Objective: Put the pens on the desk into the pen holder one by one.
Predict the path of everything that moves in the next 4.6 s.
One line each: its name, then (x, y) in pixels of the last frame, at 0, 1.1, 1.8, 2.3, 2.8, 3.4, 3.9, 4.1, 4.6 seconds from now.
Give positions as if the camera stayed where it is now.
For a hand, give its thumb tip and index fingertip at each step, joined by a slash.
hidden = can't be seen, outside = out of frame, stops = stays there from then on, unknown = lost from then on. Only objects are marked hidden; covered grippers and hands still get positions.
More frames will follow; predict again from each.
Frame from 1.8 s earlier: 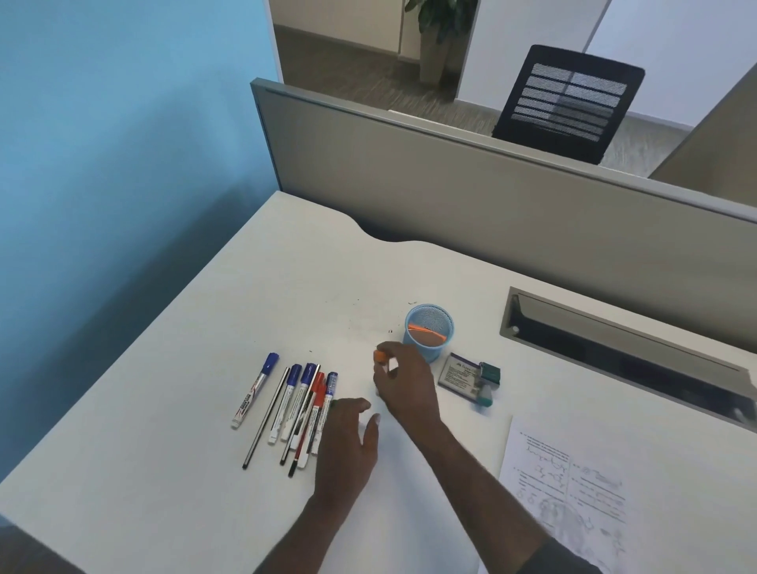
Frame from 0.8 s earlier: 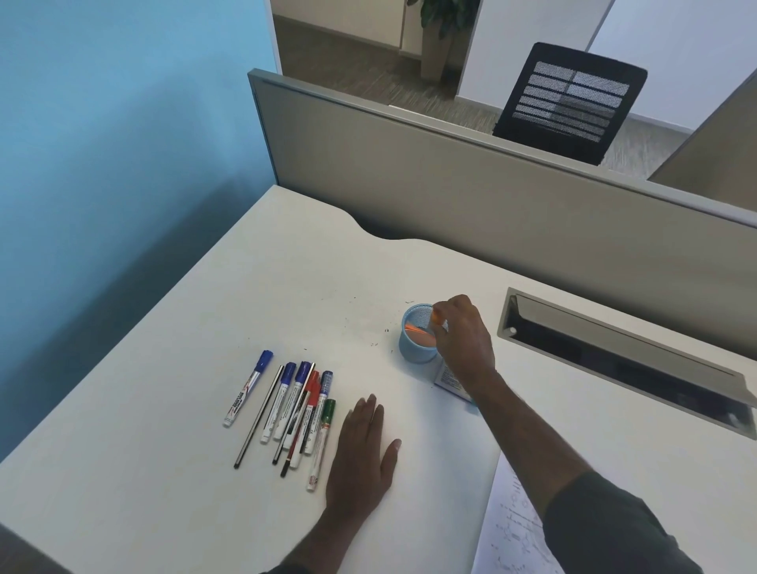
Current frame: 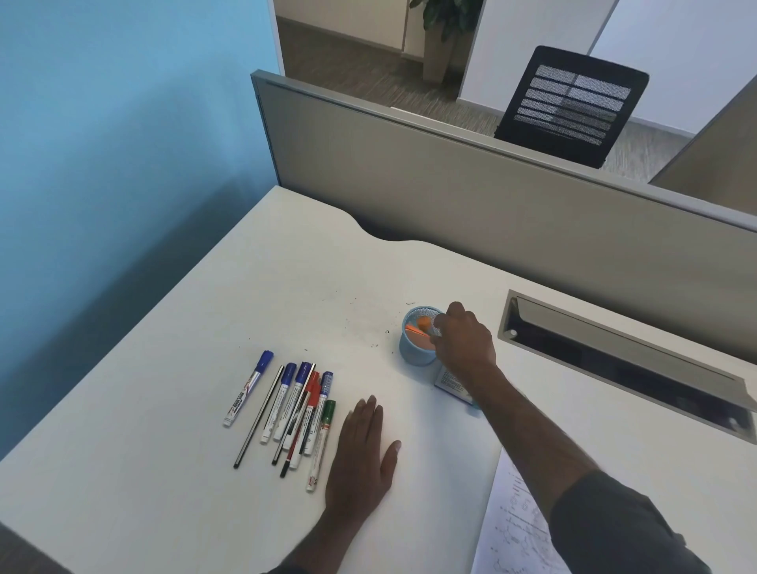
green-capped marker: (321, 445) (321, 445) (331, 456) (370, 407) (426, 336) (431, 334) (411, 337) stops
slim blue-capped marker: (318, 413) (318, 413) (318, 413) (318, 413) (318, 413) (318, 413) (317, 419) (317, 421) (336, 413)
left hand: (395, 443)/(377, 410) (313, 425)/(322, 410) (316, 424)/(314, 409) (361, 370)/(354, 347) (405, 316)/(401, 301) (417, 334)/(414, 323) (365, 348)/(360, 328) (310, 354)/(313, 339) (303, 359)/(306, 341)
right hand: (436, 335)/(440, 327) (350, 398)/(355, 386) (329, 432)/(341, 407) (378, 427)/(391, 405) (392, 468)/(425, 437) (397, 467)/(423, 435) (329, 416)/(335, 409) (319, 402)/(329, 401) (342, 416)/(348, 405)

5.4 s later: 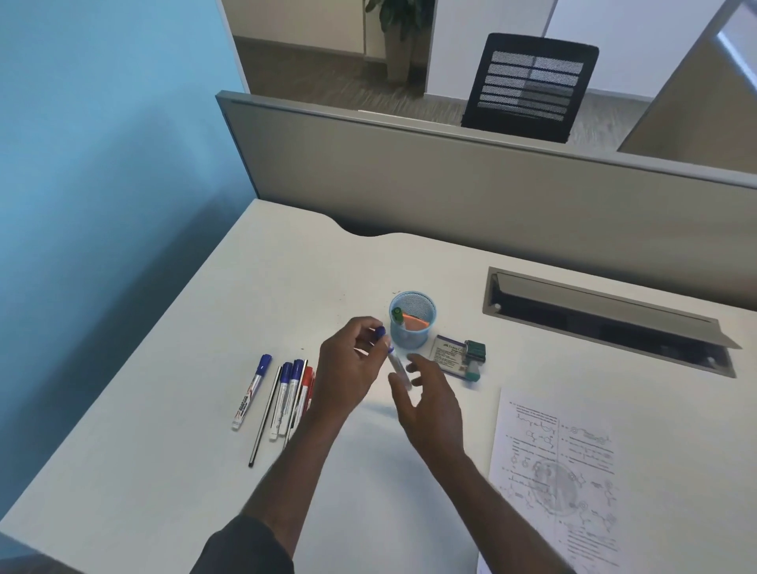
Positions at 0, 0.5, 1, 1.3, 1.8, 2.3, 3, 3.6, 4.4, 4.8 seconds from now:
slim blue-capped marker: (394, 357) (401, 308) (403, 318) stops
slim red-capped marker: hidden hidden (312, 396) (312, 396) (312, 396) (312, 396) (307, 421) (336, 407) (411, 371) (441, 315)
red pencil: (273, 422) (273, 422) (273, 422) (273, 422) (273, 422) (273, 422) (273, 422) (273, 422) (321, 404) (357, 358)
left hand: (384, 337)/(381, 326) (398, 299)/(394, 291) (401, 318)/(397, 310) (400, 321)/(398, 311) (373, 332)/(369, 317) (279, 356)/(282, 336) (276, 371)/(276, 351) (312, 410)/(308, 409) (343, 391)/(339, 396) (371, 346)/(368, 334)
right hand: (397, 381)/(408, 366) (404, 447)/(419, 420) (405, 447)/(420, 420) (405, 446)/(420, 419) (378, 436)/(393, 408) (313, 389)/(327, 378) (316, 403)/(323, 396) (338, 411)/(348, 394) (418, 358)/(422, 352) (453, 300)/(455, 299)

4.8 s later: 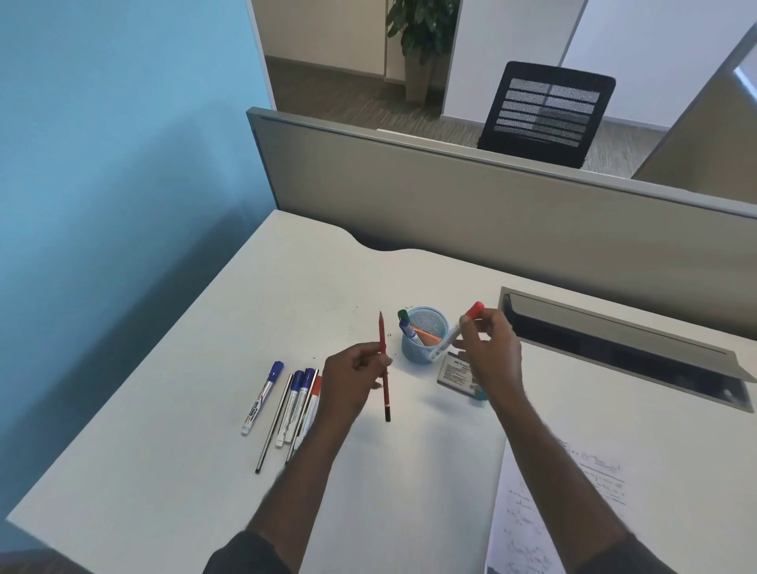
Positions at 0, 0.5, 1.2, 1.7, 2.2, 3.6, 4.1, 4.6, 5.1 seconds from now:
slim red-capped marker: (455, 331) (456, 313) (445, 321) (437, 331) stops
red pencil: (384, 367) (410, 323) (429, 323) (428, 326) (423, 327) hidden hidden hidden hidden
thick red-capped marker: (312, 402) (312, 402) (312, 402) (312, 402) (312, 402) (316, 410) (349, 416) (414, 369) (435, 311)
left hand: (384, 359)/(382, 347) (400, 327)/(398, 321) (416, 339)/(413, 333) (422, 341)/(418, 336) (419, 340)/(415, 325) (307, 433)/(309, 429) (319, 438)/(315, 430) (331, 445)/(329, 430) (333, 447)/(329, 432)
right hand: (467, 317)/(470, 316) (465, 310)/(469, 299) (449, 325)/(451, 319) (446, 336)/(449, 331) (447, 336)/(459, 322) (318, 430)/(315, 416) (354, 423)/(356, 395) (426, 349)/(426, 323) (454, 303)/(448, 290)

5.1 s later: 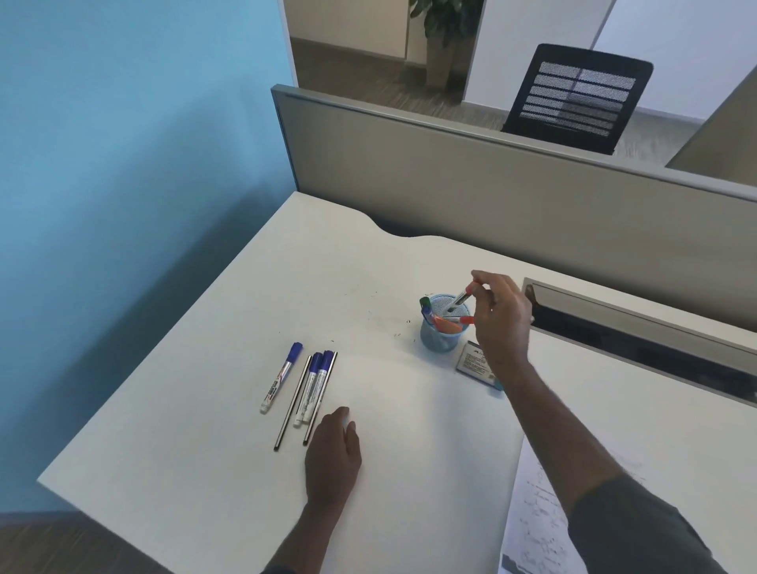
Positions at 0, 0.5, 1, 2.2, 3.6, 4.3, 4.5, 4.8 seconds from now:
thick red-capped marker: (462, 297) (449, 307) (450, 311) (461, 310) stops
black and white striped pencil: (321, 399) (321, 399) (321, 399) (359, 394) (481, 308) (467, 317) stops
blue-capped white marker: (317, 386) (317, 386) (317, 386) (317, 386) (317, 386) (322, 374) (322, 375) (335, 378)
left hand: (351, 429)/(348, 414) (351, 431)/(349, 416) (353, 431)/(349, 414) (353, 412)/(351, 415) (376, 408)/(372, 397) (345, 413)/(335, 393) stops
right hand: (481, 290)/(476, 277) (458, 302)/(450, 295) (458, 303)/(454, 291) (401, 374)/(406, 364) (504, 293)/(505, 286) (485, 308)/(491, 299) (485, 310)/(496, 301) (505, 320)/(508, 318)

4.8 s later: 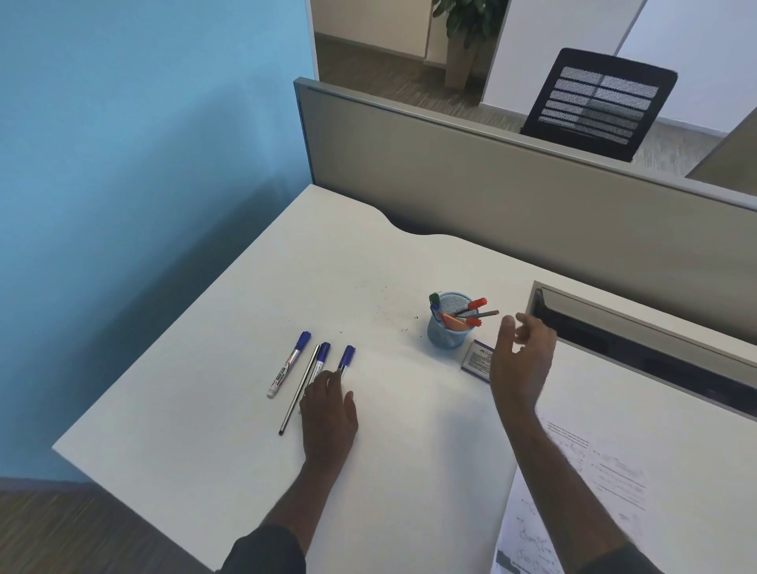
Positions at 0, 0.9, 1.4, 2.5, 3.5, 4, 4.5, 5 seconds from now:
blue-capped white marker: (342, 368) (418, 368) (482, 287) (455, 298) (467, 300) stops
blue-capped white marker: (318, 365) (318, 365) (318, 365) (318, 365) (316, 367) (335, 366) (383, 371) (438, 354)
black and white striped pencil: (299, 389) (299, 389) (299, 389) (299, 389) (309, 367) (317, 375) (344, 370) (382, 346)
left hand: (349, 403)/(338, 384) (398, 397)/(388, 377) (391, 399)/(370, 370) (391, 399)/(371, 369) (299, 386)/(300, 390) (310, 388)/(308, 398) (342, 388)/(339, 389) (383, 351)/(381, 344)
right hand: (513, 319)/(517, 318) (429, 355)/(434, 339) (497, 283)/(502, 267) (466, 285)/(465, 288) (321, 367)/(332, 363) (342, 381)/(341, 375) (382, 390)/(388, 375) (426, 357)/(443, 310)

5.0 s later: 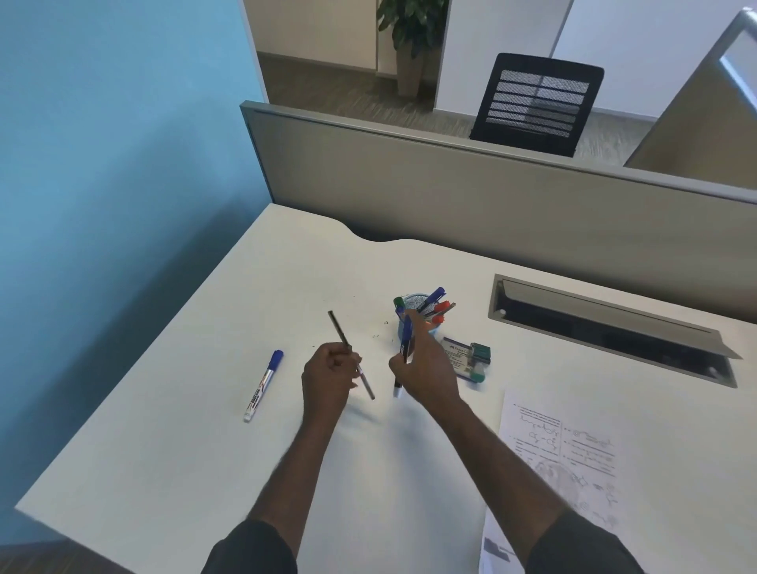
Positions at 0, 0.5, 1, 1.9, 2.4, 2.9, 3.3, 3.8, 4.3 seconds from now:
blue-capped white marker: (402, 355) (437, 289) (427, 289) (420, 302) (420, 305) (420, 304) (427, 297) (427, 297) hidden
black and white striped pencil: (351, 355) (381, 319) (405, 325) (415, 320) (407, 321) stops
blue-capped white marker: (264, 386) (264, 386) (264, 386) (264, 386) (264, 386) (269, 375) (313, 376) (401, 336) (437, 287)
left hand: (353, 359)/(350, 353) (381, 319)/(382, 317) (406, 320)/(409, 322) (423, 324)/(415, 326) (357, 346)/(354, 335) (278, 400)/(266, 394) (314, 394)/(313, 388) (393, 354)/(395, 342) (392, 370)/(386, 349)
right hand: (395, 360)/(406, 312) (446, 283)/(449, 257) (442, 284)/(437, 277) (428, 308)/(429, 301) (430, 297)/(429, 289) (435, 302)/(429, 300) (415, 318)/(415, 314) (402, 333)/(408, 308) (450, 275)/(446, 256)

